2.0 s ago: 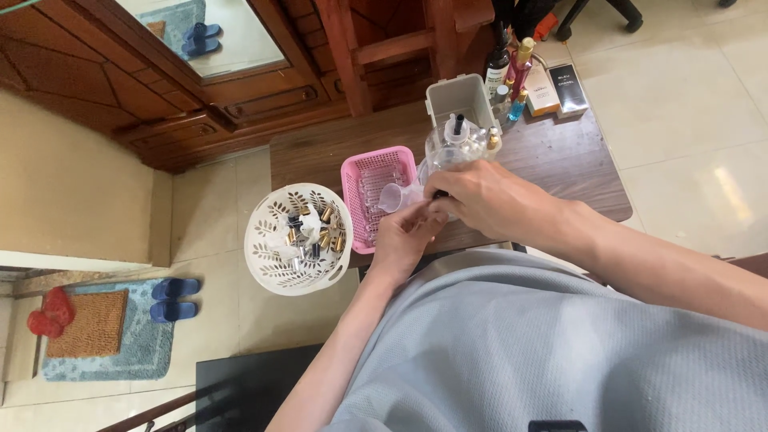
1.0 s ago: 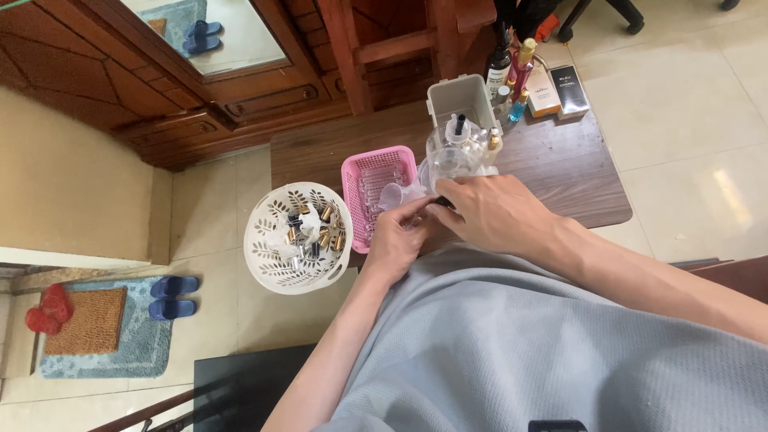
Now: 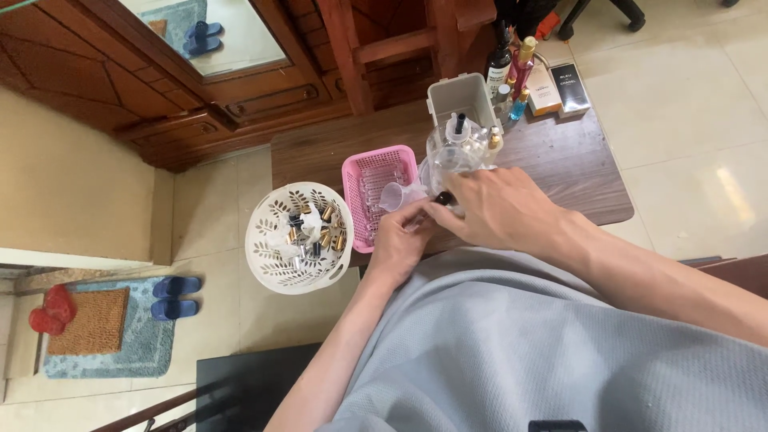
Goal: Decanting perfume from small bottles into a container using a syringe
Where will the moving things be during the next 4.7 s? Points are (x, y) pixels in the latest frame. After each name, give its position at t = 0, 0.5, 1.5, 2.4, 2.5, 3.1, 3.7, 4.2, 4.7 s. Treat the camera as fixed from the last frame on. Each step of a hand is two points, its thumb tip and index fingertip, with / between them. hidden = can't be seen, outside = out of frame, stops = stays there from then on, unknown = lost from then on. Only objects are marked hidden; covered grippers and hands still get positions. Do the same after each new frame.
black bottle cap: (444, 198) (447, 202) (449, 193) (452, 193) (456, 195) (456, 195) (464, 211) (450, 199) (451, 191)
left hand: (440, 224)/(442, 206) (443, 222)/(445, 204) (441, 218)/(440, 202) (444, 217)/(437, 205) (444, 220)/(440, 206) (438, 219)/(442, 188) (454, 234)/(453, 218) (441, 219)/(439, 203) (444, 221)/(442, 191)
right hand: (437, 210)/(469, 207) (438, 210)/(461, 211) (437, 195)/(467, 201) (432, 198)/(462, 213) (430, 198)/(468, 212) (444, 204)/(451, 200) (441, 216)/(488, 226) (428, 205)/(456, 207) (437, 205)/(449, 199)

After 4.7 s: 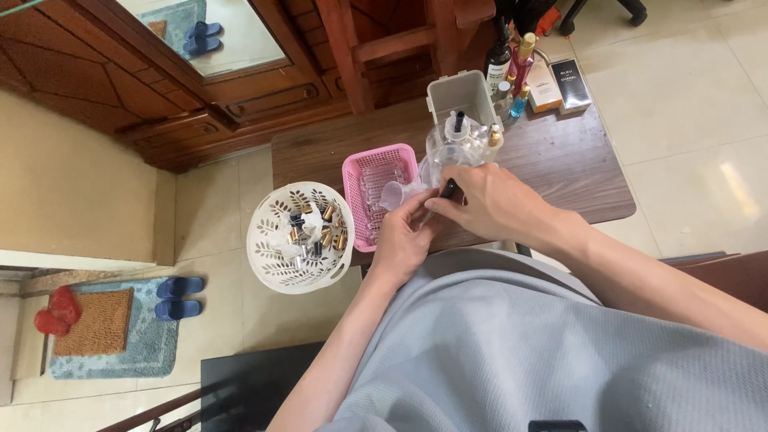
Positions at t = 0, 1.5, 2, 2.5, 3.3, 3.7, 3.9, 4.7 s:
black bottle cap: (450, 190) (450, 208) (452, 209) (449, 205) (449, 205) (454, 203) stops
left hand: (444, 220)/(441, 190) (440, 235)/(445, 229) (446, 235)/(444, 230) (441, 229)/(449, 222) (439, 228)/(445, 214) (440, 228)/(447, 212) (434, 225)/(444, 208) (441, 226)/(445, 212)
right hand: (436, 204)/(448, 198) (428, 213)/(460, 220) (433, 210)/(468, 224) (434, 206)/(461, 212) (436, 212)/(461, 214) (434, 206)/(467, 217) (441, 203)/(460, 209) (441, 201)/(465, 215)

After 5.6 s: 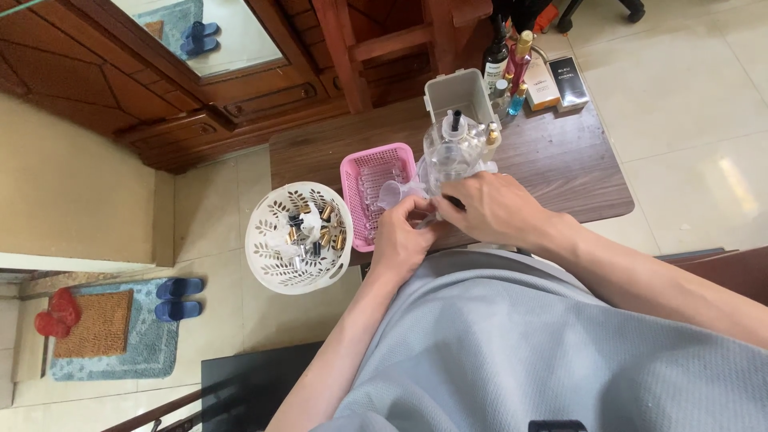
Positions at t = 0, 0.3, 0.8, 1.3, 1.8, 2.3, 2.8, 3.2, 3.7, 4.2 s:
black bottle cap: (454, 200) (455, 198) (457, 198) (474, 178) (472, 194) (479, 176) (487, 155) (494, 136) (468, 114) (457, 109)
left hand: (449, 222)/(438, 213) (445, 223)/(441, 207) (449, 221)/(448, 211) (443, 219)/(441, 207) (439, 220)/(439, 198) (446, 237)/(448, 218) (431, 230)/(438, 208) (446, 220)/(438, 203) (443, 224)/(437, 210) (441, 224)/(436, 212)
right hand: (438, 201)/(464, 214) (437, 201)/(463, 215) (437, 202)/(462, 215) (457, 191)/(459, 187) (461, 202)/(457, 203) (446, 228)/(455, 223) (446, 215)/(450, 208) (468, 141)/(467, 130) (450, 115)/(470, 109) (440, 114)/(455, 105)

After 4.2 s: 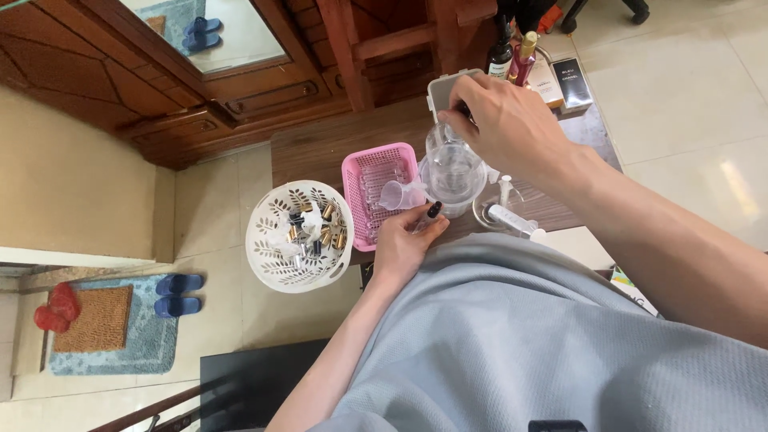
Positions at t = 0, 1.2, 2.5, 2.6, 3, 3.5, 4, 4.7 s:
small glass spray vial with black nozzle: (427, 217) (420, 208) (471, 204) stops
left hand: (444, 226)/(440, 214) (437, 214)/(434, 199) (444, 214)/(443, 188) (460, 213)/(453, 192) (450, 224)/(455, 203) (443, 219)/(446, 197) (423, 194)/(431, 183) (405, 197)/(398, 180)
right hand: (447, 115)/(462, 106) (468, 165)/(461, 138) (470, 205)/(498, 216) (470, 206)/(497, 216) (473, 209)/(495, 215) (474, 208)/(487, 205) stops

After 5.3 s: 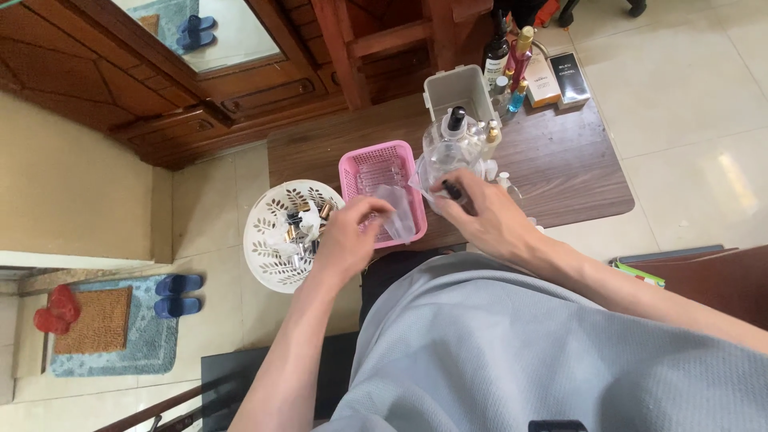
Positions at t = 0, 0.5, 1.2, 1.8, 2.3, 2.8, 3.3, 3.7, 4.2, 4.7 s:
small glass spray vial with black nozzle: (456, 194) (446, 195) (434, 204) (448, 197) (441, 192) (435, 197) (422, 181) (422, 188) (416, 183) (407, 197)
small translucent measuring cup: (395, 212) (412, 220) (406, 220) (412, 217) (406, 207) (390, 207) (392, 205) (391, 200) (385, 198) (383, 195)
left hand: (384, 223)/(395, 212) (413, 232)/(420, 201) (416, 247)/(405, 202) (404, 240)/(384, 198) (413, 239)/(395, 185) (405, 222)/(379, 180) (408, 220)/(381, 179) (406, 217)/(381, 174) (399, 213)/(376, 169) (396, 212)/(376, 167)
right hand: (438, 204)/(438, 189) (436, 205)/(432, 199) (418, 219)/(420, 219) (432, 209)/(433, 210) (423, 208)/(427, 217) (413, 209)/(419, 191) (426, 187)/(408, 164) (408, 193)/(399, 164) (406, 190)/(395, 165) (398, 205)/(389, 184)

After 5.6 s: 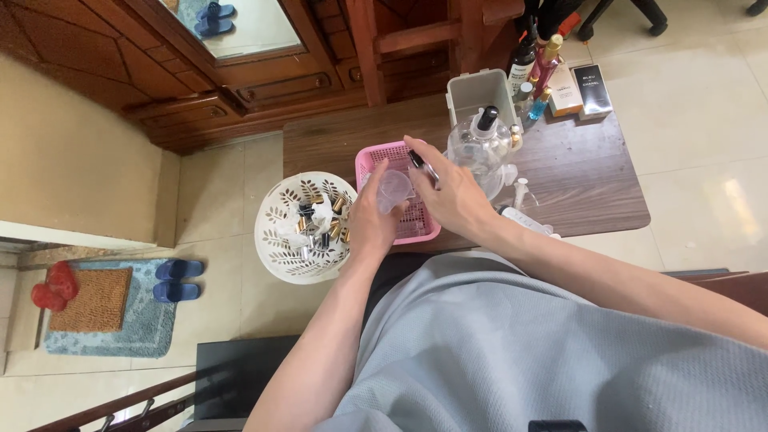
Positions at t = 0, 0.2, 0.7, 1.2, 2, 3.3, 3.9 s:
right hand: (416, 178)/(404, 144) (419, 174)/(407, 141) (413, 186)/(402, 161) (416, 177)/(406, 149) (416, 178)/(406, 148) (414, 180)/(405, 150) (423, 162)/(417, 131)

